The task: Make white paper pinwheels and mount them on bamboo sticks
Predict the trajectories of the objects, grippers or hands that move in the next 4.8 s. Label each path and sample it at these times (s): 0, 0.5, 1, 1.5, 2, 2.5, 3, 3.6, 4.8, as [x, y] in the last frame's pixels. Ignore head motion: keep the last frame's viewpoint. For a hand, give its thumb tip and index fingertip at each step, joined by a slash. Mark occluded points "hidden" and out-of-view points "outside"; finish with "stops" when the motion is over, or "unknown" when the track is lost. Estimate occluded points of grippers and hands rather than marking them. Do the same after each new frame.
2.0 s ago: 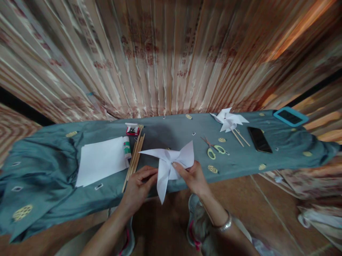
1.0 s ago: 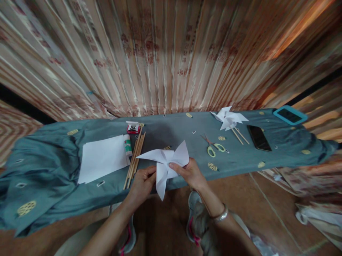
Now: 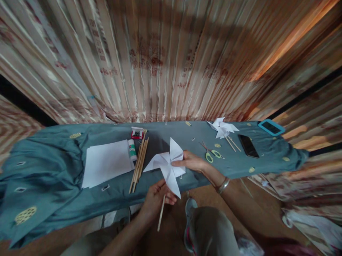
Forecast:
white paper pinwheel on a bamboo stick: [169, 166] [163, 175] [164, 176] [164, 176] [163, 175] [163, 176] [165, 176] [165, 159] [160, 139]
right hand: [171, 167]/[170, 165] [166, 176]/[167, 173] [167, 176]/[168, 172] [167, 177]/[168, 173] [167, 176]/[169, 173] [167, 176]/[168, 174] [168, 177]/[169, 174] [171, 157]/[171, 149] [165, 178]/[163, 184]

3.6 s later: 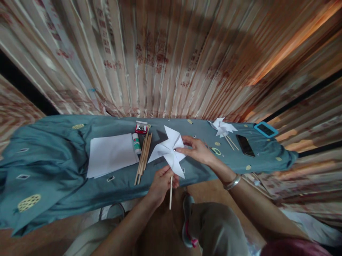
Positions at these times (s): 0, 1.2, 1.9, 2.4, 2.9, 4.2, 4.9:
white paper pinwheel on a bamboo stick: [172, 151] [167, 132] [169, 129] [181, 137] [185, 140] [188, 138] [186, 136]
left hand: [179, 168]/[178, 172] [175, 147]/[172, 152] [175, 153]/[172, 151] [180, 162]/[179, 159] [184, 164]/[181, 162] [185, 162]/[183, 159] [183, 160]/[179, 158]
right hand: [177, 150]/[176, 142] [172, 169]/[168, 176] [171, 168]/[170, 172] [205, 141]/[202, 135] [206, 145]/[200, 139] [205, 151]/[199, 143] [205, 150]/[199, 149]

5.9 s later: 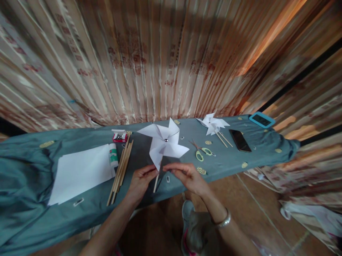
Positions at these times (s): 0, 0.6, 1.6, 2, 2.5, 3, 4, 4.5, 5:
white paper pinwheel on a bamboo stick: [165, 142] [166, 142] [167, 142] [165, 142] [168, 143] [167, 142] [163, 136] [195, 111] [206, 121]
left hand: [162, 170]/[162, 167] [161, 171]/[160, 166] [161, 171]/[160, 166] [160, 171]/[158, 166] [162, 171]/[161, 168] [162, 171]/[161, 167] [162, 166]/[161, 162] [163, 165]/[161, 160] [162, 168]/[161, 163]
right hand: [172, 170]/[163, 170] [187, 158]/[180, 152] [184, 161]/[176, 156] [188, 158]/[181, 157] [184, 162]/[176, 154] [192, 158]/[185, 159] [154, 183]/[156, 185] [189, 146]/[188, 150] [219, 144]/[218, 147]

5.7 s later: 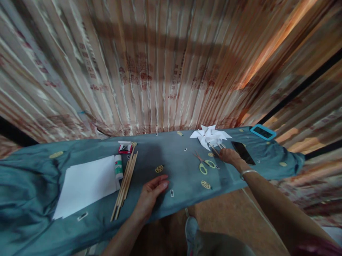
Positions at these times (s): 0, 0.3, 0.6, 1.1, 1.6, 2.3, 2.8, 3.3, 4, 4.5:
white paper sheet: [88, 185] [88, 185] [88, 185] [88, 185] [88, 185] [88, 185] [91, 183] [90, 180] [83, 186] [130, 168]
bamboo stick: hidden hidden [124, 185] [130, 168] [132, 172] [137, 174] stops
left hand: [169, 183]/[167, 177] [164, 187]/[163, 181] [151, 185]/[152, 182] [126, 187]/[128, 177] [119, 188]/[122, 178] [82, 187]/[81, 176] [61, 188]/[60, 178] [45, 187]/[44, 179] [38, 187]/[37, 179] [102, 184]/[107, 173]
right hand: [220, 154]/[221, 155] [203, 153]/[205, 155] [161, 172]/[159, 174] [134, 169]/[138, 166] [136, 169]/[136, 166] [94, 196]/[94, 191] [91, 206]/[93, 205] [98, 199]/[97, 200] [89, 188]/[93, 195] [146, 168]/[149, 171]

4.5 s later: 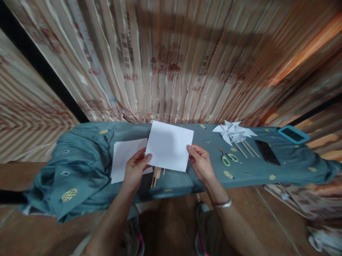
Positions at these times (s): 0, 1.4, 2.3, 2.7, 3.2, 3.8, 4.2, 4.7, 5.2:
white paper sheet: [169, 146] [192, 166] [189, 167] [189, 168] [189, 168] [187, 167] stops
left hand: [152, 154]/[149, 148] [184, 177]/[185, 170] [178, 174]/[183, 171] [179, 175]/[183, 173] [179, 175]/[183, 174] [177, 175]/[182, 174] [177, 173]/[182, 173] [175, 172]/[180, 168] [175, 172]/[179, 168]
right hand: [187, 147]/[186, 151] [202, 165]/[200, 158] [200, 165]/[195, 160] [200, 167]/[194, 162] [200, 168]/[194, 162] [192, 173]/[185, 165] [191, 174]/[184, 165] stops

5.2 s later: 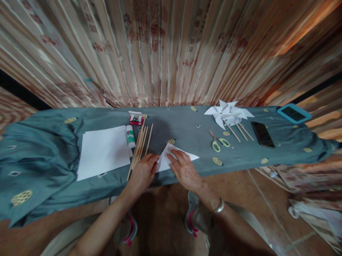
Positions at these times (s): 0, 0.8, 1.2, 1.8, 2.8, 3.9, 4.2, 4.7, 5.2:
white paper sheet: [168, 158] [168, 155] [169, 155] [172, 157] [170, 158] [176, 160] [184, 161] [180, 156] [174, 156]
left hand: [155, 163]/[161, 158] [168, 176]/[171, 164] [164, 180]/[169, 166] [163, 180]/[170, 166] [153, 182]/[163, 171] [164, 183]/[173, 170] [172, 175]/[181, 165] [170, 177]/[180, 167] [168, 178]/[175, 167]
right hand: [171, 165]/[166, 155] [171, 164]/[166, 155] [172, 164]/[167, 155] [190, 159]/[188, 148] [184, 170]/[173, 163] [191, 158]/[189, 149] [197, 168]/[190, 156] [190, 159]/[187, 160] [177, 151]/[174, 152]

